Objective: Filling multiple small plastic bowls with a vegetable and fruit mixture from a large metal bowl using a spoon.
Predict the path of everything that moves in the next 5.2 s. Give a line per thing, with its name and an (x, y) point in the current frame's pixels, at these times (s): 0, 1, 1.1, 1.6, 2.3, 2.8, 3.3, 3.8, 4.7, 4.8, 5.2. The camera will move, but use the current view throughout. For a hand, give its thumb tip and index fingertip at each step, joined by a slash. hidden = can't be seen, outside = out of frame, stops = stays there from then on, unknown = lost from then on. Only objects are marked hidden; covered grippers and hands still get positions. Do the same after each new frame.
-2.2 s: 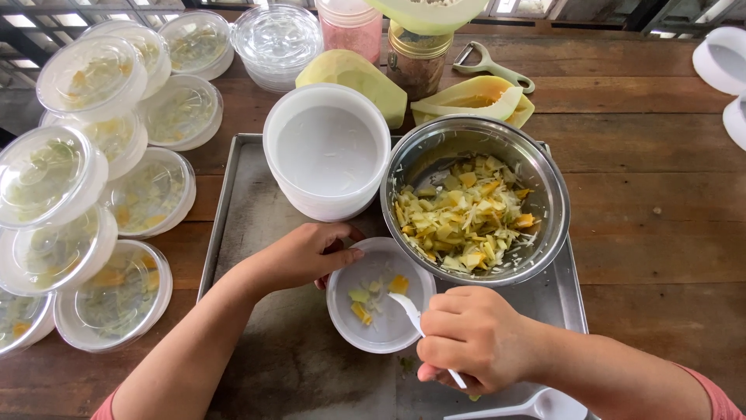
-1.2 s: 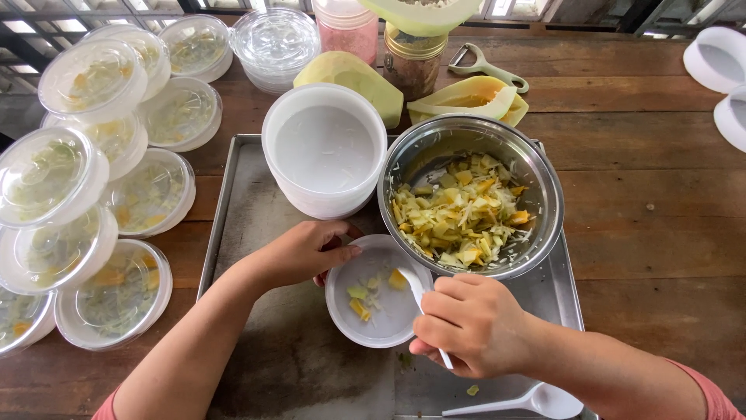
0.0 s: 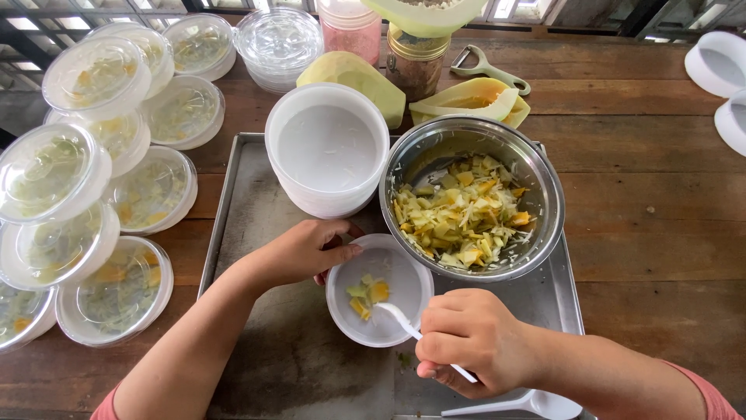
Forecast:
white plastic spoon: (422, 338) (466, 253) (451, 244) (507, 187) (450, 237) (487, 225) (502, 216) (501, 213) (501, 198) (519, 194) (515, 191)
right hand: (420, 366)/(433, 360) (461, 262)/(468, 272) (446, 247)/(460, 254) (502, 189)/(505, 202) (454, 237)/(460, 252) (480, 213)/(489, 225) (499, 217)/(498, 232) (496, 210)/(503, 227) (495, 191)/(499, 211) (520, 184)/(516, 211) (512, 182)/(511, 204)

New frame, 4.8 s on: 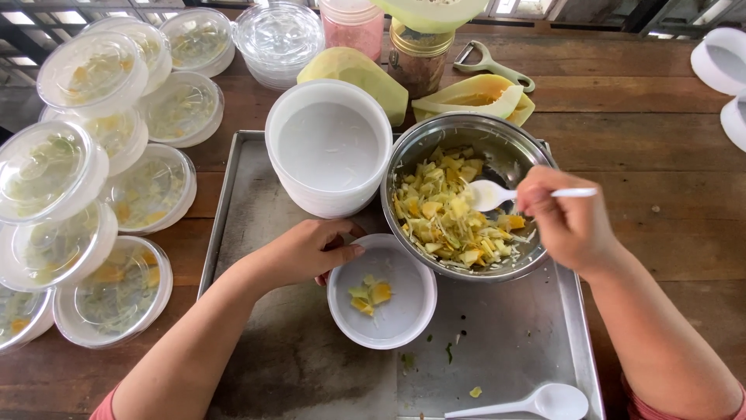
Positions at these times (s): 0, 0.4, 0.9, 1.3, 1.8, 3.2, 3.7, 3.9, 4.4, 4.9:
white plastic spoon: (525, 194) (520, 190) (510, 187) (523, 176) (522, 188) (545, 186) (525, 211) (428, 283) (417, 315) (408, 343)
right hand: (526, 183)/(521, 211) (517, 181)/(516, 203) (508, 177)/(507, 194) (532, 163)/(519, 176) (523, 166)/(514, 193) (581, 143)/(552, 177) (563, 180)/(535, 210) (435, 293)/(434, 297) (421, 344)/(423, 337) (415, 365)/(413, 357)

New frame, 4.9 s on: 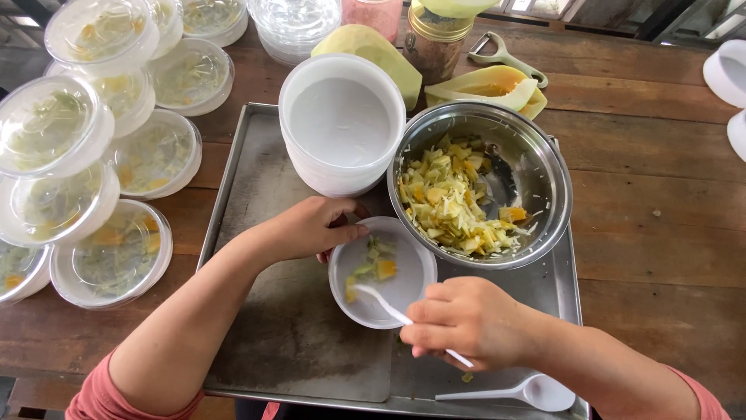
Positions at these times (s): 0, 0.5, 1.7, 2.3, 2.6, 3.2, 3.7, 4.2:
white plastic spoon: (408, 322) (409, 317) (410, 294) (426, 302) (431, 311) (436, 316) (430, 297) (409, 297)
right hand: (413, 343)/(411, 336) (414, 341)/(411, 334) (417, 314)/(417, 314) (425, 329)/(438, 324) (428, 339)/(439, 333) (432, 342)/(443, 335) (426, 314)/(434, 312) (416, 315)/(411, 314)

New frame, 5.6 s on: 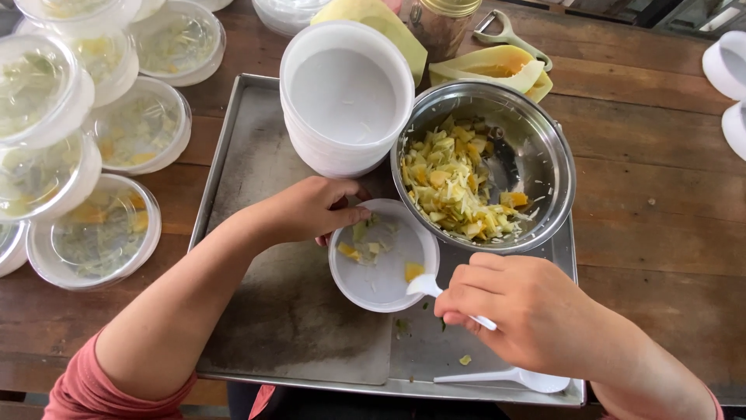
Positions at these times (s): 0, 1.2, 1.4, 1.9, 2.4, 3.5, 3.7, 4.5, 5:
white plastic spoon: (449, 300) (434, 262) (570, 190) (531, 180) (477, 202) (474, 178) (480, 204) (522, 152) (516, 188)
left hand: (366, 214)/(362, 216) (365, 214)/(354, 218) (364, 212)/(362, 211) (362, 211)/(350, 221) (360, 212)/(365, 209) (358, 213)/(364, 210) (358, 212)/(363, 210) (356, 219)/(332, 234) (355, 219)/(336, 233)
right hand: (446, 310)/(441, 312) (448, 283)/(427, 269) (576, 183)/(557, 194) (535, 167)/(516, 186) (480, 199)/(484, 211) (474, 185)/(477, 194) (476, 194)/(477, 208) (525, 148)/(524, 160) (512, 172)/(510, 196)

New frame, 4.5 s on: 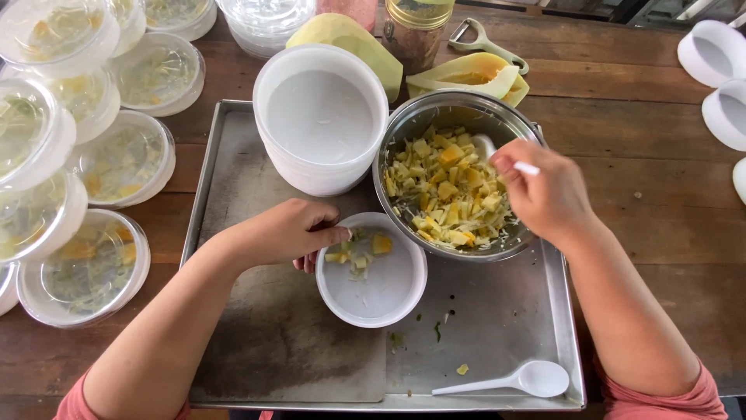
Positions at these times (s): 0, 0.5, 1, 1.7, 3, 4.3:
white plastic spoon: (502, 157) (500, 193) (499, 170) (518, 175) (499, 192) (531, 177)
right hand: (505, 154)/(506, 165) (494, 178)/(495, 201) (494, 156)/(483, 177) (517, 155)/(516, 187) (491, 177)/(500, 202) (559, 137)/(531, 176)

